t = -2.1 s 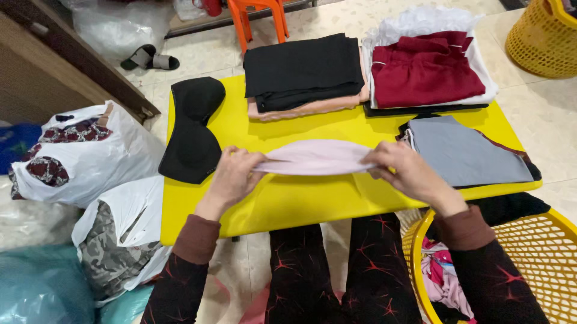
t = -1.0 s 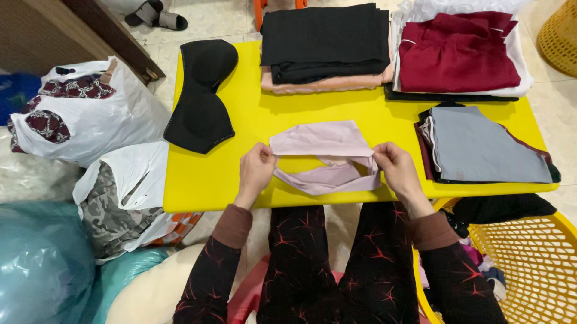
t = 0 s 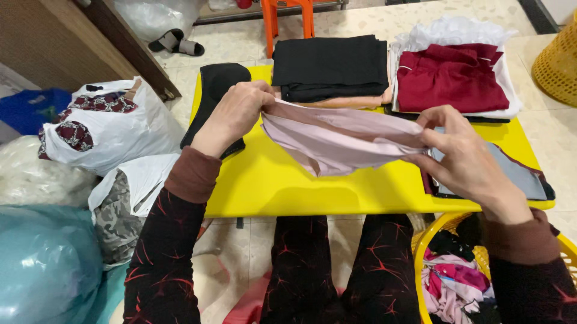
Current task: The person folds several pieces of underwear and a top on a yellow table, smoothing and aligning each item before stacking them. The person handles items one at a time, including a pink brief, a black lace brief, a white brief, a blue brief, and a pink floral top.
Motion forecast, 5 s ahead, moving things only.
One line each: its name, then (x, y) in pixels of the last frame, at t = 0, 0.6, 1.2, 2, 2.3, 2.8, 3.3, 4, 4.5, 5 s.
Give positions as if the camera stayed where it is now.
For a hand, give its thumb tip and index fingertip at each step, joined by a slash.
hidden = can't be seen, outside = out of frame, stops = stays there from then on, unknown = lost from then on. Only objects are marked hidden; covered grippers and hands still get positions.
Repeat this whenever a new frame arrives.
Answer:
light pink brief: (338, 140) (354, 148) (352, 141) (359, 161) (410, 176) (325, 214) (340, 180) (330, 184) stops
left hand: (264, 105)/(274, 102) (283, 101)/(304, 89) (269, 90)/(285, 83) (266, 141)/(267, 138) (319, 200)/(306, 201) (284, 238)/(286, 230) (311, 231)/(311, 207) (285, 216)/(286, 206) (297, 224)/(297, 219) (307, 222)/(306, 218)
right hand: (405, 159)/(414, 141) (425, 178)/(433, 160) (443, 154)/(447, 146) (459, 165)/(467, 138) (505, 149)/(507, 136) (300, 159)/(284, 149) (318, 246)/(338, 233) (368, 229)/(367, 222) (306, 243)/(320, 228) (326, 227)/(326, 225)

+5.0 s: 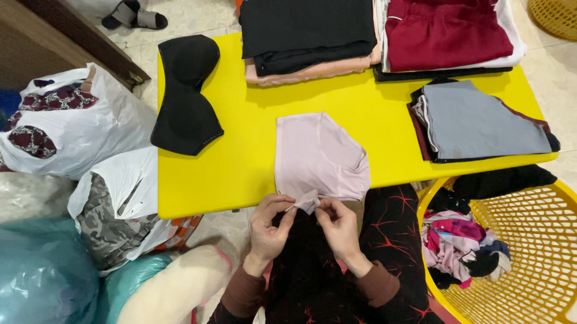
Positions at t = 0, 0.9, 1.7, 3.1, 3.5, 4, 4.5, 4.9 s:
light pink brief: (319, 162) (327, 165) (325, 167) (331, 164) (336, 159) (331, 156) (335, 156) (337, 159)
left hand: (293, 208)/(291, 204) (298, 211)/(298, 206) (291, 214)/(293, 210) (318, 136)/(311, 129) (319, 130)/(318, 122) (324, 119)/(321, 110) (333, 160)/(329, 136) (337, 167)/(329, 132)
right hand: (316, 210)/(317, 206) (323, 213)/(328, 210) (329, 226)/(330, 217) (380, 173)/(380, 164) (389, 166)/(394, 152) (354, 192)/(353, 164) (345, 176)/(341, 152) (351, 181)/(356, 151)

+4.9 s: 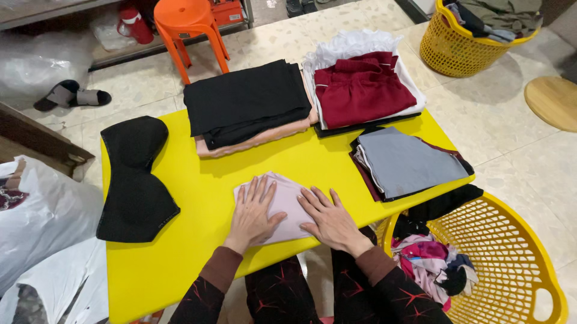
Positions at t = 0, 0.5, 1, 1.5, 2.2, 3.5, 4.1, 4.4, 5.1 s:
light pink brief: (284, 207) (287, 204) (287, 200) (281, 203) (281, 205) (339, 201) (402, 146) (410, 153) (410, 153)
black lace brief: (424, 293) (424, 293) (424, 293) (424, 293) (424, 293) (424, 293) (424, 293) (424, 293) (435, 284)
left hand: (286, 215)/(272, 182) (280, 211)/(275, 184) (284, 211)/(276, 180) (248, 196)/(238, 182) (249, 196)/(231, 193) (321, 213)/(302, 178) (395, 161)/(376, 129) (395, 162)/(383, 135) (424, 308)/(422, 301)
right hand: (301, 227)/(300, 197) (316, 234)/(314, 208) (314, 238)/(314, 210) (328, 212)/(337, 201) (323, 214)/(332, 211) (402, 201)/(395, 188) (457, 152)/(453, 142) (476, 161)/(483, 147) (433, 278)/(431, 274)

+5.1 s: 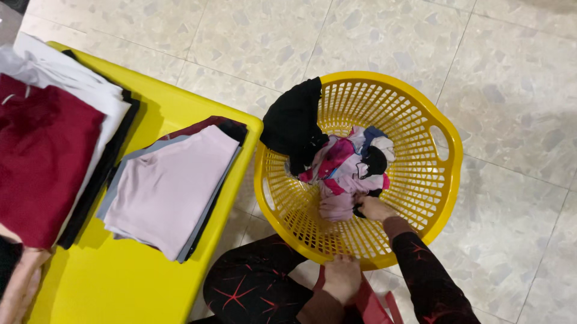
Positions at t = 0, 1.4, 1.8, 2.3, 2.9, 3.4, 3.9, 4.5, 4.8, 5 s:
black lace brief: (362, 207) (349, 190) (290, 268) outside outside outside outside outside outside outside
left hand: (358, 269)/(355, 257) (340, 234)/(337, 222) (258, 304)/(232, 275) outside outside outside outside outside outside outside
right hand: (355, 209)/(353, 201) (352, 190)/(355, 189) (301, 301)/(296, 293) outside outside outside outside outside outside outside

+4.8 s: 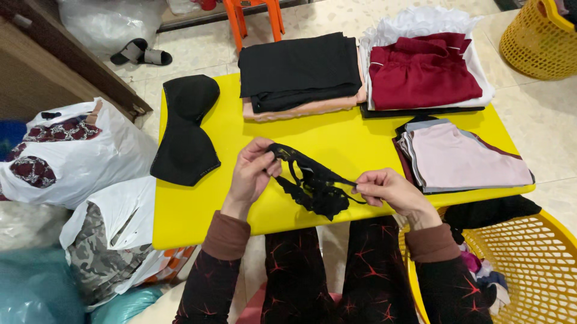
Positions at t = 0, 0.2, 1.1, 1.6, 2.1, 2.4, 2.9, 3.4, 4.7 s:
black lace brief: (317, 184) (310, 177) (308, 174) (309, 166) (313, 166) (312, 156) (328, 183) (303, 180) (304, 194)
left hand: (271, 156)/(272, 148) (260, 136)/(260, 131) (252, 176)/(256, 174) (247, 169)/(250, 142) (239, 152)/(235, 140) (249, 181)/(242, 173) (319, 180)/(318, 166) (277, 152)/(281, 148) (286, 170)/(288, 171)
right hand: (360, 190)/(357, 191) (374, 168)/(374, 170) (334, 177)/(337, 169) (375, 170)/(382, 168) (401, 146)/(403, 136) (395, 181)/(391, 167) (343, 177)/(342, 166) (346, 176)/(347, 173) (335, 179)/(325, 169)

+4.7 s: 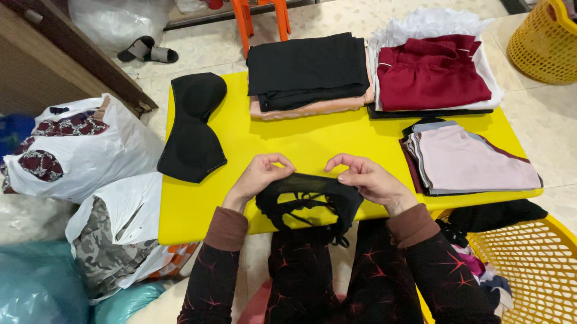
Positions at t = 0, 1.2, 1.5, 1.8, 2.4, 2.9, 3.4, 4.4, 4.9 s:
black lace brief: (308, 193) (314, 177) (317, 187) (322, 188) (374, 169) (387, 163) (402, 156) (296, 176) (297, 177)
left hand: (290, 169)/(292, 170) (302, 171)/(306, 137) (311, 195)/(315, 162) (319, 170)/(323, 162) (316, 188)/(308, 181) (296, 176)/(292, 163) (359, 178)/(345, 147) (224, 174)/(232, 163) (307, 196)/(290, 181)
right hand: (339, 179)/(329, 168) (361, 173)/(360, 166) (327, 170)/(322, 141) (331, 174)/(330, 153) (399, 141)/(399, 137) (414, 124)/(412, 122) (406, 114)/(401, 112) (320, 222)/(318, 209) (302, 142)/(293, 136)

